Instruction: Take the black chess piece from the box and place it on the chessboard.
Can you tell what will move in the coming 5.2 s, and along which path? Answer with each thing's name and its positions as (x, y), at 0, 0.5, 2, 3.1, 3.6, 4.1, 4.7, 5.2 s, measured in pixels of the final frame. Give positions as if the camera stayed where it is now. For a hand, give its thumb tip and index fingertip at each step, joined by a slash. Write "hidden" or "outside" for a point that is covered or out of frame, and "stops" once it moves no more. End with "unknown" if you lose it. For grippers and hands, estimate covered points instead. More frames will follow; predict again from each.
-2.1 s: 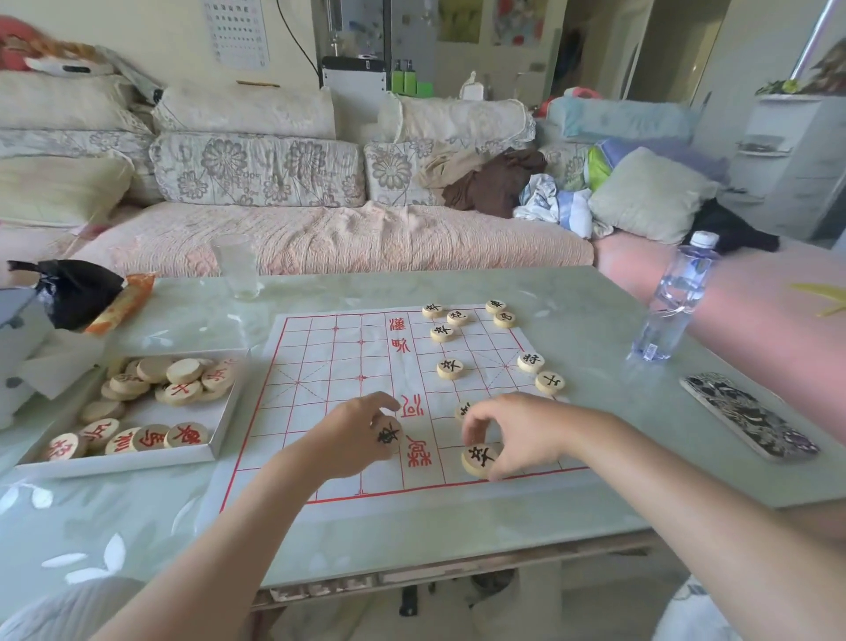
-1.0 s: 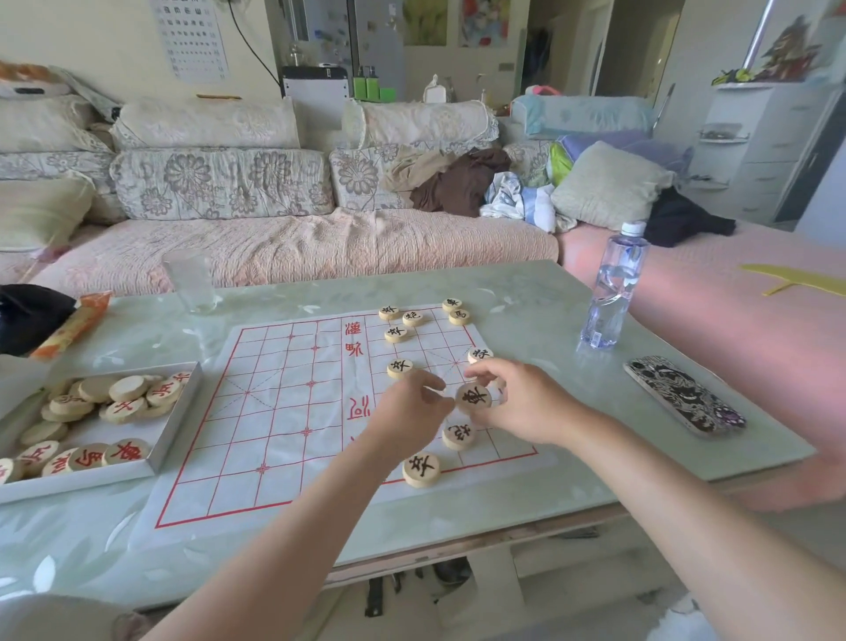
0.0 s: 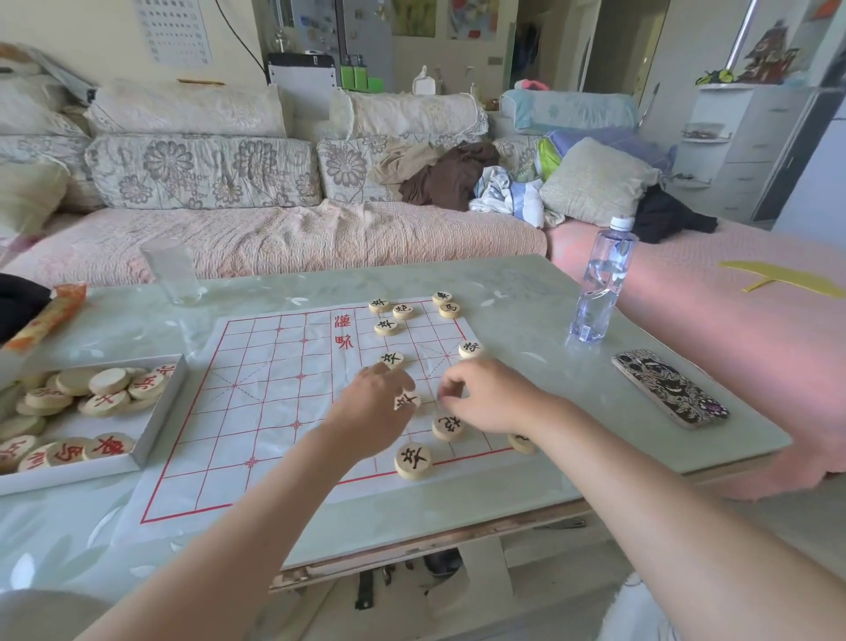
black advisor chess piece: hidden hidden (79, 399) (26, 399) (134, 364) (312, 366) (447, 368) (455, 368)
black elephant chess piece: hidden hidden hidden (95, 410) (166, 369) (369, 352) (497, 370) (497, 389)
left hand: (411, 397)/(414, 381) (211, 390)/(217, 376) (64, 406)/(65, 372) (3, 402)/outside (121, 367)/(110, 348) (317, 363)/(312, 348) (448, 373)/(456, 349) (465, 378)/(466, 350)
right hand: (444, 400)/(442, 405) (248, 410)/(239, 412) (68, 375)/(80, 400) (63, 426)/(90, 399) (134, 382)/(154, 351) (354, 358)/(365, 347) (490, 387)/(499, 371) (483, 360)/(496, 368)

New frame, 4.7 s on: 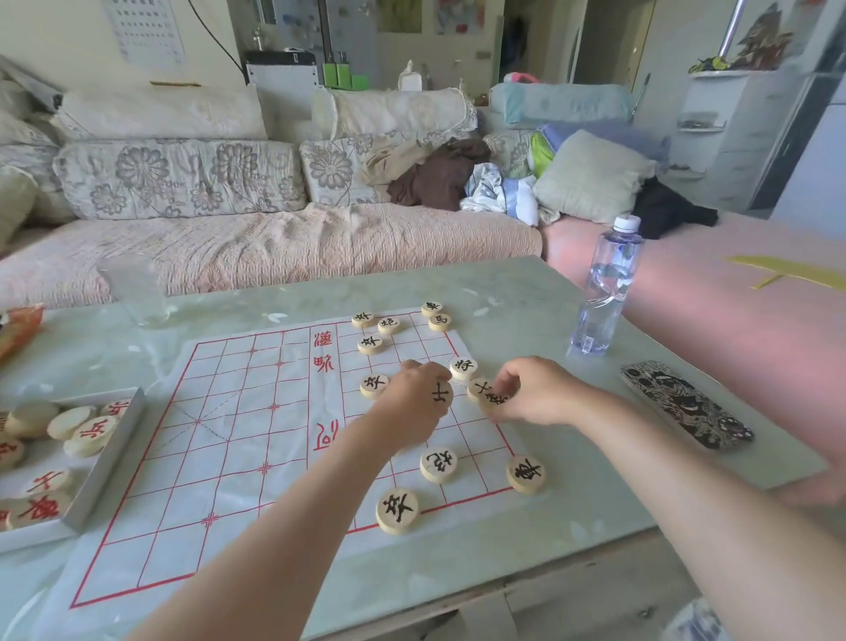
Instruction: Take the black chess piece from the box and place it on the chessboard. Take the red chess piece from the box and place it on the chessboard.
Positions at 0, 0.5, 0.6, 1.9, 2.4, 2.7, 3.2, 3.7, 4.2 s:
black advisor chess piece: (439, 393) (447, 393) (450, 386) (458, 342) (457, 347) stops
black elephant chess piece: (494, 395) (494, 416) stops
left hand: (439, 402)/(448, 372) (458, 408)/(458, 374) (462, 400)/(463, 367) (448, 373)/(453, 362) (419, 353)/(419, 341) (318, 365)/(321, 356) (83, 427)/(95, 409) outside/(11, 457) outside
right hand: (486, 417)/(496, 397) (477, 386)/(493, 394) (468, 364)/(471, 377) (448, 345)/(458, 339) (434, 336)/(430, 342) (336, 357)/(336, 364) (158, 400)/(156, 406) (43, 432)/(59, 408) (23, 416)/(29, 431)

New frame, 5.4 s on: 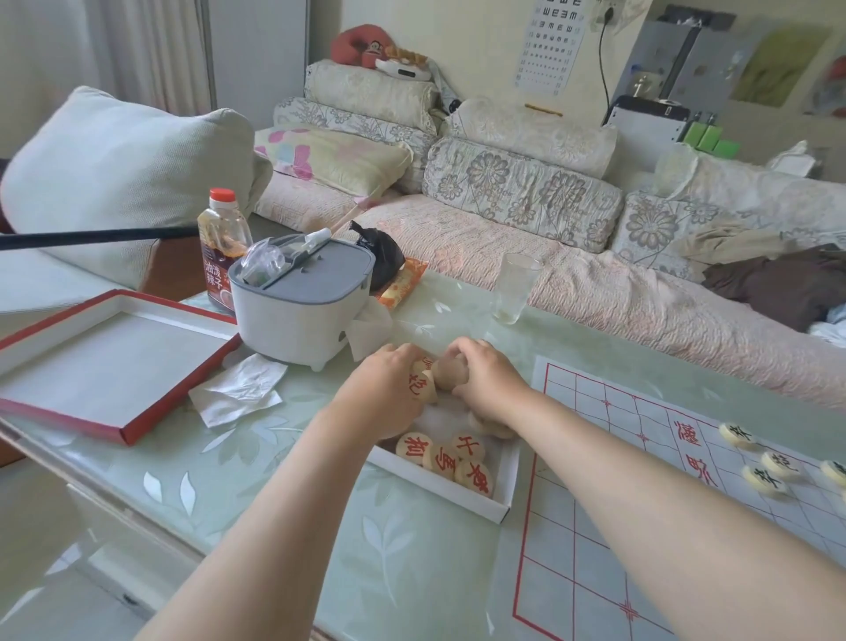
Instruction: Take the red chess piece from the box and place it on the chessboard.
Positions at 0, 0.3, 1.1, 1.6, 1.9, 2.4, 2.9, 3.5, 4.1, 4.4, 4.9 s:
black elephant chess piece: (448, 371) (482, 372) (764, 519) outside outside outside outside stops
red cannon chess piece: (419, 383) (430, 385) (693, 509) (833, 521) (826, 518) (814, 510) (779, 476) (671, 523) (624, 597) stops
left hand: (420, 397)/(424, 348) (434, 401)/(438, 354) (728, 541)/(727, 494) outside outside outside (817, 486)/(802, 470) (624, 498)/(629, 479) (595, 565)/(600, 528) (575, 503)/(591, 488) (417, 399)/(419, 375)
right hand: (459, 390)/(447, 362) (474, 393)/(480, 358) (754, 537)/(775, 506) outside outside outside (823, 481)/(811, 474) (696, 544)/(692, 508) (639, 619)/(640, 594) (594, 507)/(597, 513) (470, 410)/(461, 374)

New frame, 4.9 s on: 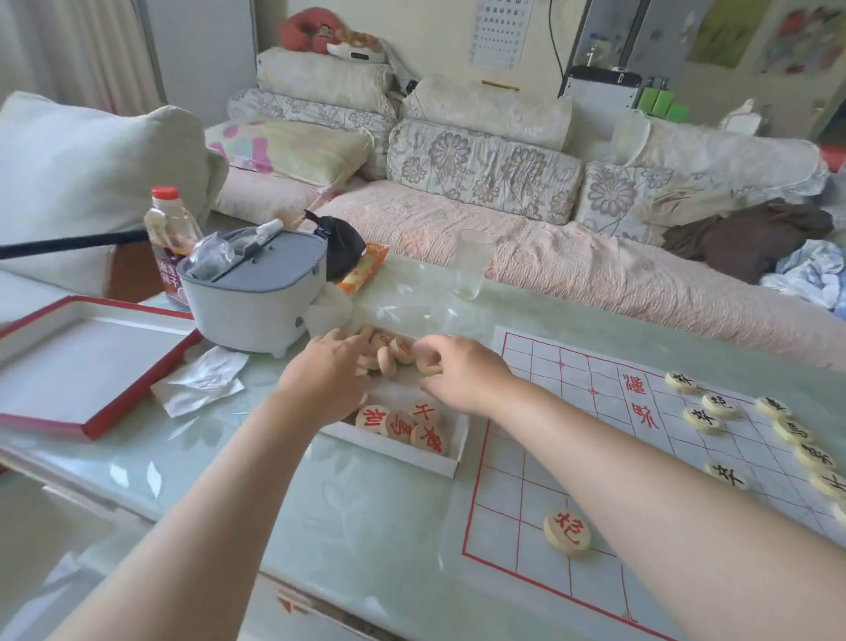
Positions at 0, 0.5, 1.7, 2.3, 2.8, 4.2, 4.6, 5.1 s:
red chariot chess piece: hidden hidden (367, 351) (472, 369) (615, 449) (512, 325) (510, 328) (509, 332)
red soldier chess piece: hidden hidden (328, 370) (433, 367) (561, 447) (482, 350) (487, 349) (537, 359)
left hand: (369, 372)/(371, 350) (367, 368)/(359, 348) (312, 357)/(320, 334) (421, 360)/(436, 343) (556, 430)/(571, 423) (489, 355)/(480, 327) (489, 358)/(485, 325) (543, 361)/(526, 354)
right hand: (420, 378)/(412, 346) (379, 377)/(380, 343) (368, 365)/(355, 341) (462, 390)/(466, 353) (610, 459)/(605, 423) (504, 328)/(514, 325) (505, 318)/(500, 328) (537, 367)/(542, 353)

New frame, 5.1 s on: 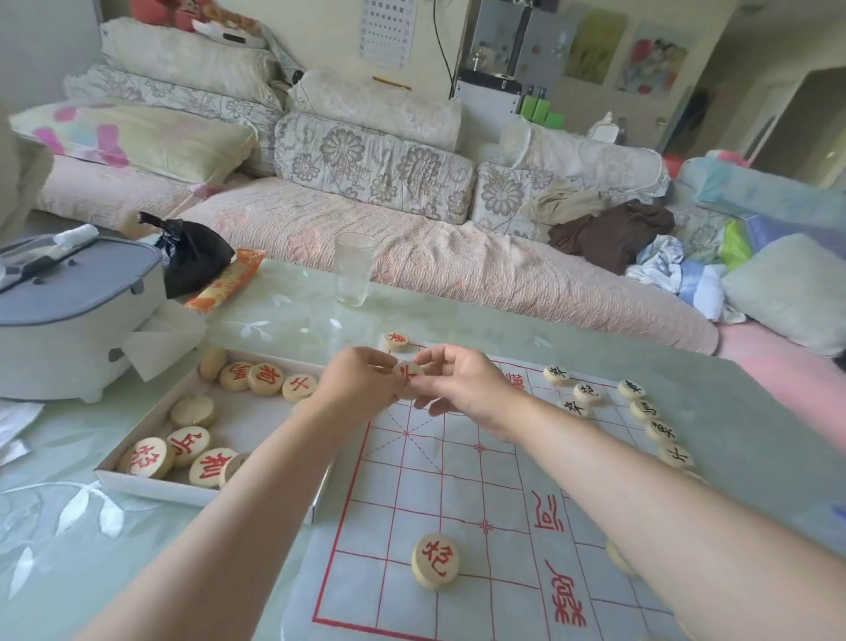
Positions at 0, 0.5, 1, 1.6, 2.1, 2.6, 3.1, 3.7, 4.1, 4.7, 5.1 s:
red soldier chess piece: (407, 374) (473, 370) (474, 357) stops
red general chess piece: hidden hidden hidden hidden (293, 421) (293, 421) (291, 414) (355, 374) (365, 426) stops
red soldier chess piece: hidden hidden hidden hidden hidden (278, 386) (267, 396) (274, 386) (327, 390) (378, 387) (477, 393)
left hand: (413, 377)/(398, 369) (404, 425)/(406, 391) (396, 446)/(401, 415) (344, 384)/(355, 361) (276, 427)/(291, 387) (276, 377)/(288, 352) (255, 379)/(272, 362) (264, 366)/(278, 355) (314, 372)/(327, 358) (389, 379)/(367, 370) (387, 415)/(407, 401)
right hand: (409, 382)/(414, 366) (459, 372)/(473, 364) (467, 358)/(476, 354) (401, 361)/(392, 356) (326, 424)/(309, 408) (312, 399)/(301, 374) (292, 415)/(305, 407) (347, 366)/(369, 368) (356, 420)/(370, 420) (364, 406)/(386, 383) (466, 393)/(479, 386)

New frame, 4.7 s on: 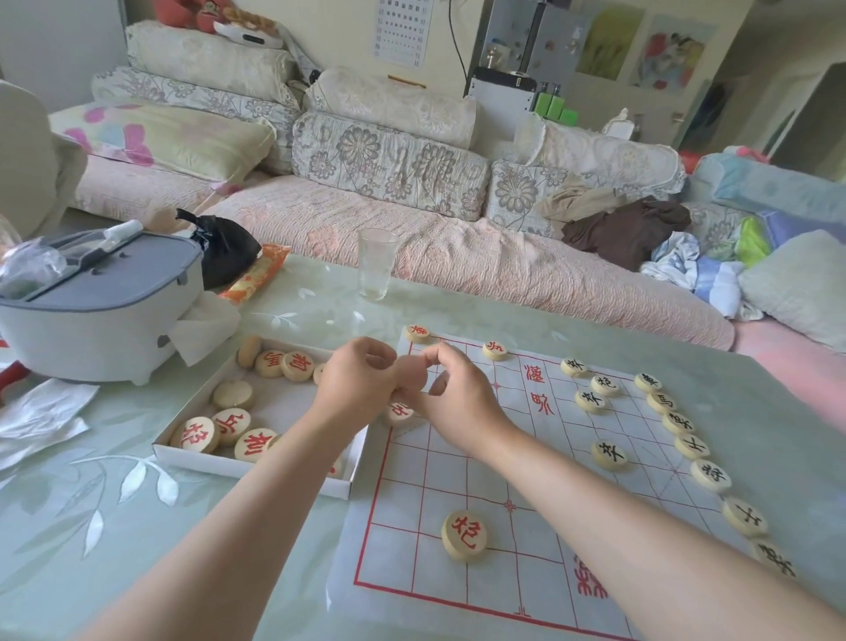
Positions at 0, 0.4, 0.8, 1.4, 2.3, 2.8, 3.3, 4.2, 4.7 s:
red soldier chess piece: (410, 373) (498, 383) stops
red soldier chess piece: (363, 379) (363, 379) (363, 379) (362, 380) (315, 363) (291, 366) (303, 382) (372, 378) (458, 396)
red advisor chess piece: (331, 375) (331, 375) (331, 375) hidden hidden (323, 377) (356, 356) (403, 381) (403, 381)
left hand: (421, 365)/(398, 357) (414, 401)/(432, 389) (404, 406)/(417, 406) (331, 378)/(344, 361) (296, 359)/(308, 338) (278, 379)/(297, 364) (306, 384)/(306, 368) (384, 393)/(383, 357) (466, 398)/(469, 388)
right hand: (395, 391)/(415, 370) (487, 382)/(499, 376) (492, 381)/(500, 375) (363, 373)/(366, 361) (307, 383)/(310, 342) (342, 385)/(305, 360) (341, 367)/(349, 339) (400, 356)/(397, 370) (465, 399)/(465, 383)

